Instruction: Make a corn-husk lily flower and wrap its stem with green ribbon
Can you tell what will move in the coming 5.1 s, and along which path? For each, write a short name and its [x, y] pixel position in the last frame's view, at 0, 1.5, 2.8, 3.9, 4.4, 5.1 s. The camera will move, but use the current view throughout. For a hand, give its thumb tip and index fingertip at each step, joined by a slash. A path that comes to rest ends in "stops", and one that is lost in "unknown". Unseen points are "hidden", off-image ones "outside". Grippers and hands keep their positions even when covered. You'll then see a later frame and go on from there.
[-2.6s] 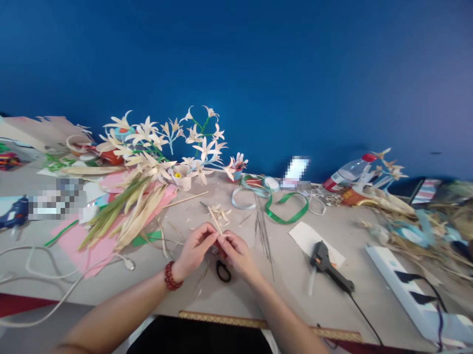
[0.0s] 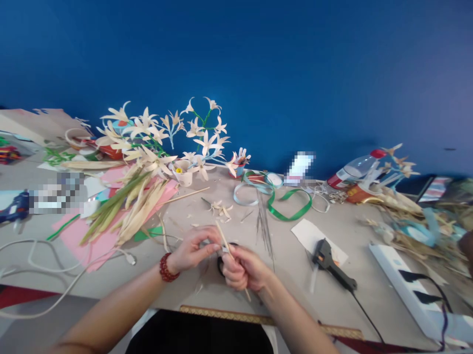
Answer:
thin wooden stick: [231, 254] [222, 240] [231, 233] [249, 232] [222, 241] [221, 239]
small corn-husk petal: [225, 249] [220, 240] [224, 236] [220, 226] [224, 242] [224, 239]
left hand: [218, 244]/[220, 248] [218, 241]/[219, 244] [220, 236]/[221, 239] [215, 226]/[212, 230] [220, 241]/[221, 244] [219, 241]/[221, 243]
right hand: [232, 247]/[242, 270] [222, 238]/[230, 260] [226, 235]/[229, 246] [249, 226]/[248, 250] [224, 239]/[231, 262] [222, 238]/[229, 261]

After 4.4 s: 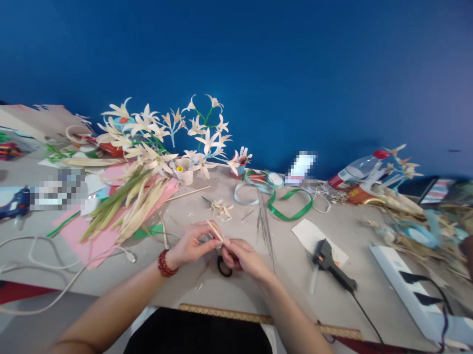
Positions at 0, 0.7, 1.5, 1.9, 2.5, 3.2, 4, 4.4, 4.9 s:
thin wooden stick: [222, 240] [220, 238] [223, 239] [260, 233] [242, 237] [235, 238] [241, 231] [253, 245] [253, 245]
small corn-husk petal: [224, 241] [224, 238] [224, 238] [223, 231] [220, 230] [218, 230] [211, 221] [212, 219] [206, 217]
left hand: [220, 240]/[220, 243] [219, 240]/[221, 242] [220, 240]/[221, 243] [218, 231]/[213, 236] [221, 235]/[223, 236] [219, 233]/[217, 241] [214, 225]/[212, 231] [215, 226]/[211, 229] [211, 223]/[208, 225]
right hand: [224, 238]/[231, 261] [222, 237]/[229, 260] [222, 237]/[230, 261] [258, 222]/[253, 240] [228, 234]/[228, 239] [222, 238]/[226, 243] [239, 232]/[238, 237] [232, 257]/[236, 250] [239, 258]/[238, 256]

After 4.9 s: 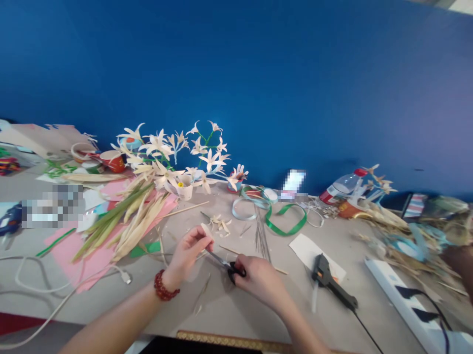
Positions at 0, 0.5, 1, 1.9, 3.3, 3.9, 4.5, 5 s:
small corn-husk petal: [207, 231] [201, 227] [207, 232] [208, 234] [212, 240] [212, 241] [212, 244] [214, 248]
black-handled scissors: [226, 265] [229, 252] [222, 257] [224, 257] [227, 260] [230, 259] stops
left hand: [212, 237]/[209, 239] [205, 229]/[205, 231] [213, 238]/[213, 241] [213, 238]/[212, 242] [217, 245]/[217, 248] [217, 247]/[219, 247] [216, 253]/[213, 257] [217, 255]/[219, 255]
right hand: [239, 276]/[239, 273] [227, 259]/[231, 264] [222, 268]/[223, 271] [221, 268]/[226, 274] [227, 274]/[232, 277] [229, 273]/[235, 276] stops

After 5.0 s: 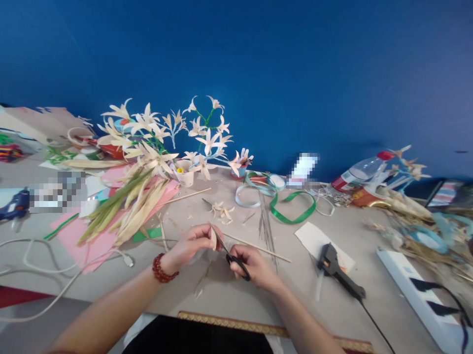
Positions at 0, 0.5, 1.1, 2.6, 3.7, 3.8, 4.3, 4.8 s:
small corn-husk petal: [214, 237] [216, 245] [223, 250] [209, 227] [211, 226] [212, 226] [212, 227] [213, 230]
black-handled scissors: [229, 255] [236, 246] [239, 243] [228, 250] [231, 251] stops
left hand: [217, 244]/[219, 244] [220, 252]/[220, 256] [223, 241]/[221, 246] [217, 230]/[212, 234] [215, 228]/[213, 231] [215, 227]/[213, 231] [215, 227]/[210, 232] [217, 231]/[214, 235]
right hand: [230, 265]/[238, 266] [232, 263]/[237, 257] [227, 258]/[237, 248] [223, 264]/[235, 260] [227, 262]/[239, 264] stops

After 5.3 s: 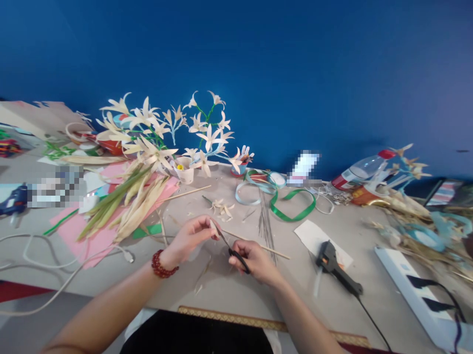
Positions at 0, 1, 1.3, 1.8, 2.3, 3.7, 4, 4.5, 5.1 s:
small corn-husk petal: [214, 229] [215, 237] [214, 241] [212, 254] [217, 240] [224, 237] [224, 234] stops
black-handled scissors: [231, 250] [233, 252] [234, 255] [239, 262] [240, 243] [215, 265] stops
left hand: [218, 230]/[215, 234] [221, 238]/[221, 238] [220, 244]/[222, 243] [219, 257]/[216, 258] [218, 239]/[214, 243] [219, 232]/[215, 238] [219, 233]/[223, 236] [220, 238]/[223, 240] [218, 234]/[224, 229]
right hand: [228, 259]/[239, 262] [230, 266]/[245, 260] [231, 267]/[245, 264] [239, 278]/[252, 268] [237, 255]/[247, 253] [226, 239]/[224, 231] [230, 235]/[229, 237] [226, 238]/[228, 242] [233, 238]/[235, 243]

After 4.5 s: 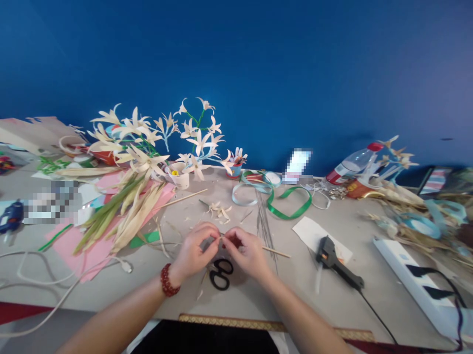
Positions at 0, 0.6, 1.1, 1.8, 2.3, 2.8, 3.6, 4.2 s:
left hand: [218, 240]/[220, 243] [215, 237]/[221, 232] [209, 232]/[214, 233] [214, 236]/[219, 234] [214, 236]/[215, 240] [220, 238]/[220, 244] [216, 234]/[215, 243] [218, 242]/[222, 239]
right hand: [224, 240]/[226, 244] [230, 239]/[233, 245] [232, 242]/[233, 247] [230, 241]/[232, 248] [229, 242]/[230, 248] [231, 241]/[231, 247] [232, 249]/[223, 248] [229, 245]/[222, 245]

